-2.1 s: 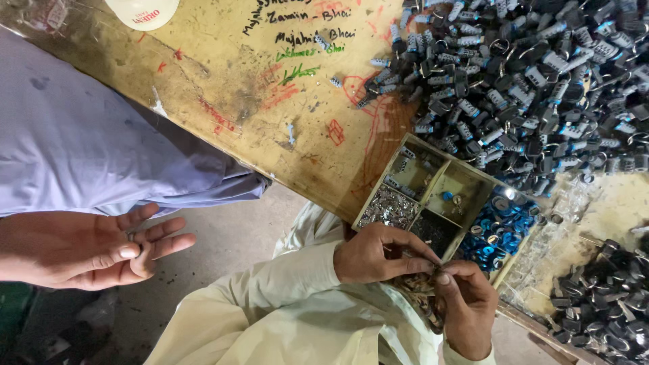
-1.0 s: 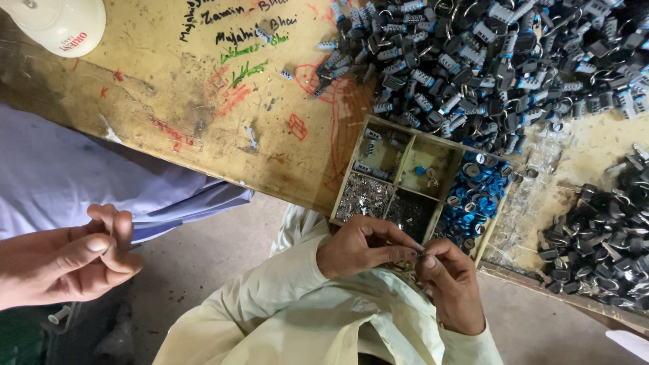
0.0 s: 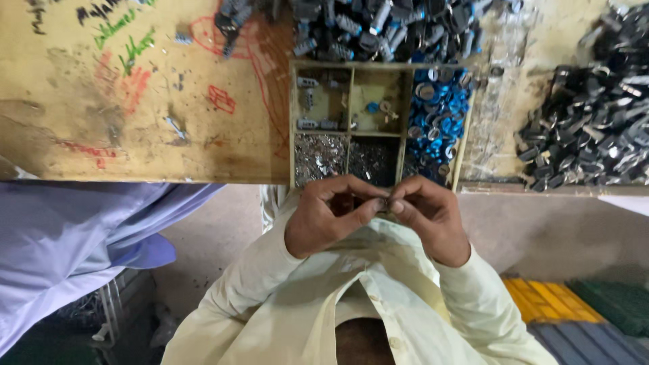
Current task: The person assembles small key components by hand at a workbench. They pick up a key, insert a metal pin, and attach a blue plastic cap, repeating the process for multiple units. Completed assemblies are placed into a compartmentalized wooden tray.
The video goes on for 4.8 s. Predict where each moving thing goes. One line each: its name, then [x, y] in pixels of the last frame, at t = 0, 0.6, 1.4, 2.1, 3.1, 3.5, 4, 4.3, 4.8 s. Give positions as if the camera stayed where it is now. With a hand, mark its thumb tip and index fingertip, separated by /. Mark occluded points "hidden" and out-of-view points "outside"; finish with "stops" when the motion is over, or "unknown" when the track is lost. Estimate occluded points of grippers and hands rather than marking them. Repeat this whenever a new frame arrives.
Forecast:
small metal lock core: [385, 203] [388, 200] [393, 194] [392, 200] [383, 207] [376, 200] [379, 191] [385, 188] [401, 189]
left hand: [376, 208]/[382, 197] [375, 203]/[383, 189] [381, 201]/[389, 187] [380, 205]/[385, 193] [370, 211]/[375, 201] [372, 207]/[373, 194] [375, 198]/[377, 188] [384, 192]/[385, 182] [404, 195]/[405, 186]
right hand: [396, 205]/[397, 201] [404, 199]/[400, 197] [408, 196]/[404, 194] [403, 199]/[399, 199] [409, 173]/[424, 164] [419, 181]/[423, 177] [414, 189]/[420, 181] [421, 178]/[429, 170] [418, 182]/[425, 172]

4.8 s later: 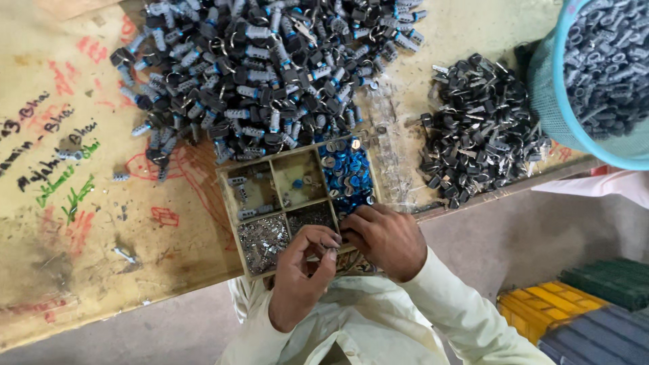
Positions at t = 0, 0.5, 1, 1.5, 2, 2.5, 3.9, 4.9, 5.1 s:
small metal lock core: [331, 249] [326, 247] [327, 248] [341, 243] [334, 237] [297, 262] [298, 280] [302, 268] hidden
grey lock cylinder: hidden hidden hidden hidden hidden hidden [319, 268] [311, 265] [303, 262]
left hand: [334, 254]/[332, 247] [328, 254]/[326, 247] [327, 252]/[327, 244] [336, 245]/[346, 240] [326, 239]/[333, 238] [299, 267]/[291, 261] [299, 283]/[291, 277] [303, 275]/[292, 271] [298, 275]/[285, 270]
right hand: [346, 239]/[348, 229] [351, 236]/[352, 226] [362, 235]/[361, 224] [352, 247]/[358, 233] [341, 247]/[346, 233] [319, 274]/[306, 263] [337, 267]/[337, 247] [323, 266]/[307, 253] [319, 265]/[299, 251]

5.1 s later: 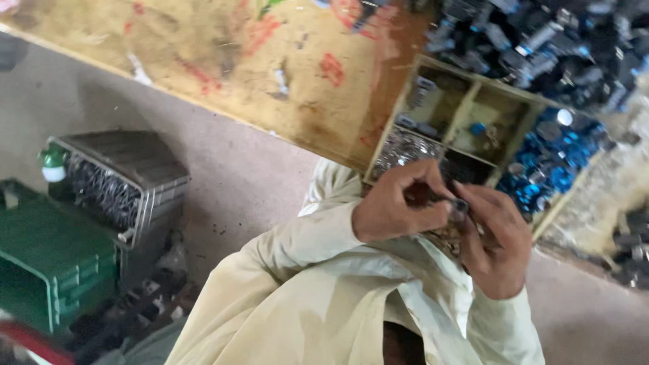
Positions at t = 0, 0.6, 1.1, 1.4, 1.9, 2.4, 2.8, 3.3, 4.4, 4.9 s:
grey lock cylinder: [459, 207] [467, 217] [463, 216] [465, 222] [462, 210] [469, 234] [480, 222] [495, 229] [470, 242] [484, 235]
blue lock cap: hidden hidden hidden hidden hidden hidden hidden [480, 233] [478, 247] [490, 239]
left hand: [448, 215]/[438, 200] [452, 235]/[442, 223] [453, 220]/[446, 205] [456, 225]/[451, 209] [458, 216]/[454, 202] [466, 242]/[483, 228] [471, 235]/[493, 211] [488, 233]/[506, 219] [461, 259]/[479, 242] [483, 245]/[504, 232]
right hand: [465, 221]/[464, 194] [470, 225]/[475, 214] [474, 224]/[481, 207] [475, 225]/[485, 212] [480, 219]/[487, 208] [480, 249]/[497, 247] [521, 223]/[536, 216] [499, 244]/[512, 232] [495, 260]/[493, 236] outside

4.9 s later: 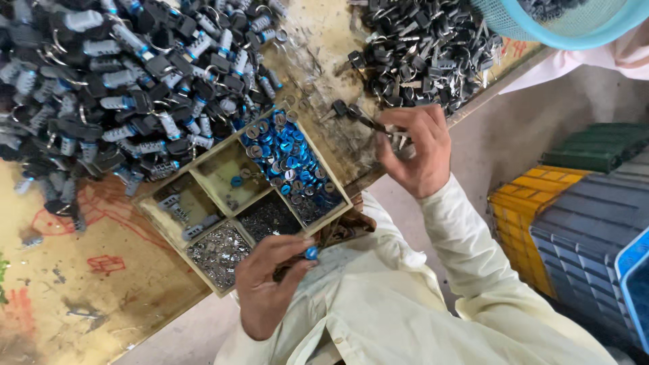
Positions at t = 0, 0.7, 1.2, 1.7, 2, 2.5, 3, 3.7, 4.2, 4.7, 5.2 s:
grey lock cylinder: [306, 253] [325, 176] [337, 124] [335, 133] stops
blue lock cap: [311, 251] hidden hidden [343, 137] stops
black-headed keys on a ring: [377, 125] [310, 267] [355, 138] stops
small metal lock core: hidden hidden hidden hidden hidden [262, 272] [260, 277] [260, 258] [277, 256] [284, 257] [284, 252]
left hand: [310, 264]/[303, 247] [298, 273]/[295, 260] [271, 274]/[260, 253] [232, 274]/[223, 271] [234, 265]/[223, 264] [271, 281]/[262, 259] [256, 287]/[251, 281] [250, 265]/[243, 257] [264, 270]/[259, 256] [276, 266]/[275, 254] [273, 260]/[265, 250]
right hand: [381, 134]/[386, 121] [314, 266]/[299, 257] [354, 168]/[345, 140] [272, 240]/[264, 234] [269, 243]/[266, 233] [278, 271]/[269, 262] [268, 272]/[266, 257] [281, 255]/[272, 245] [292, 251]/[292, 243] [294, 256]/[294, 248] [294, 250]/[293, 240]

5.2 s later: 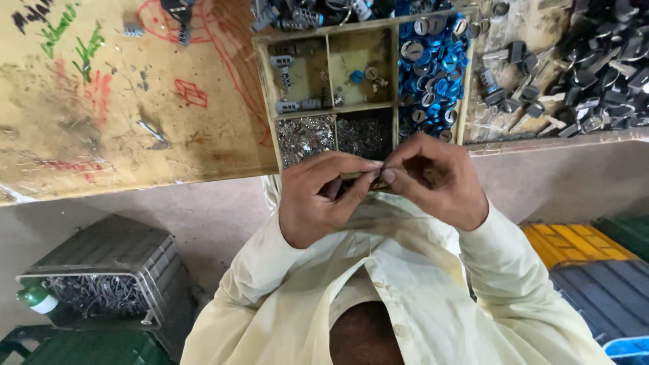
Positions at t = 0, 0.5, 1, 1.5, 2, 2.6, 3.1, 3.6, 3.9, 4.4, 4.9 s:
small metal lock core: [379, 175] [385, 174] [380, 178] [372, 170] [356, 163] [378, 169] [382, 163] [379, 162] [364, 174] [308, 189] [287, 175]
grey lock cylinder: [310, 103] [310, 103] [310, 103] [310, 103] [310, 103] [310, 103] [310, 103] [310, 103] [310, 103] [310, 103] [334, 139]
left hand: [367, 178]/[369, 163] [373, 178]/[377, 163] [373, 183]/[375, 171] [365, 178]/[367, 164] [359, 174]/[364, 162] [368, 172]/[365, 145] [369, 166]/[363, 147] [366, 167]/[359, 149] [362, 178]/[348, 150] [306, 197]/[307, 182] [282, 181]/[276, 172]
right hand: [387, 178]/[391, 168] [398, 175]/[395, 170] [389, 175]/[397, 167] [417, 154]/[417, 141] [408, 150]/[409, 144] [391, 182]/[402, 177] [393, 164]/[404, 159] [390, 165]/[400, 159] [372, 173]/[379, 167] [319, 197]/[309, 187] [293, 108]/[295, 91]

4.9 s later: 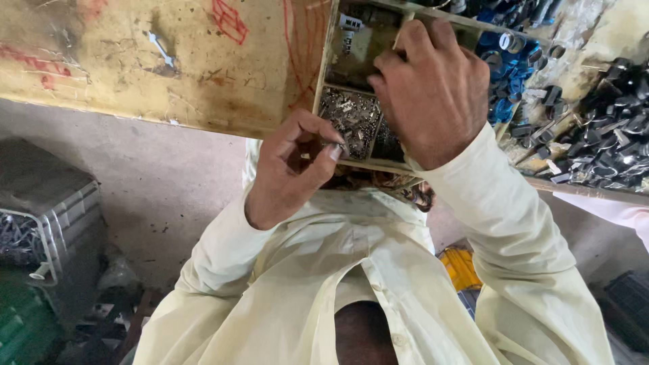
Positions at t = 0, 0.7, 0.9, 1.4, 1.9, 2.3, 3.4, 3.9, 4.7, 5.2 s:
black-headed keys on a ring: [525, 136] [525, 136] [525, 136] [525, 136] [525, 136] [525, 136] [525, 136] [543, 134] [414, 195] hidden
small metal lock core: [342, 149] [396, 178] [393, 176] hidden hidden hidden hidden hidden hidden hidden
grey lock cylinder: [379, 126] [401, 183] [394, 181] [387, 178] [407, 168] [412, 208] [407, 249] [430, 198] [400, 164] hidden
blue lock cap: hidden hidden hidden hidden hidden hidden [439, 247] [469, 196] [423, 168] hidden
left hand: [334, 154]/[330, 142] [387, 184]/[383, 170] [389, 185]/[382, 171] [386, 182]/[376, 168] [416, 184]/[417, 164] [430, 208]/[441, 185] [430, 255]/[451, 231] [456, 206]/[475, 186] [410, 198]/[415, 191] [362, 184]/[355, 157]
right hand: [369, 78]/[383, 61] [405, 184]/[413, 169] [410, 176]/[417, 164] [406, 178]/[408, 160] [422, 179]/[437, 167] [430, 202]/[453, 205] [444, 244]/[449, 230] [564, 147]/[583, 147] [445, 201]/[469, 193] [430, 175]/[441, 146]

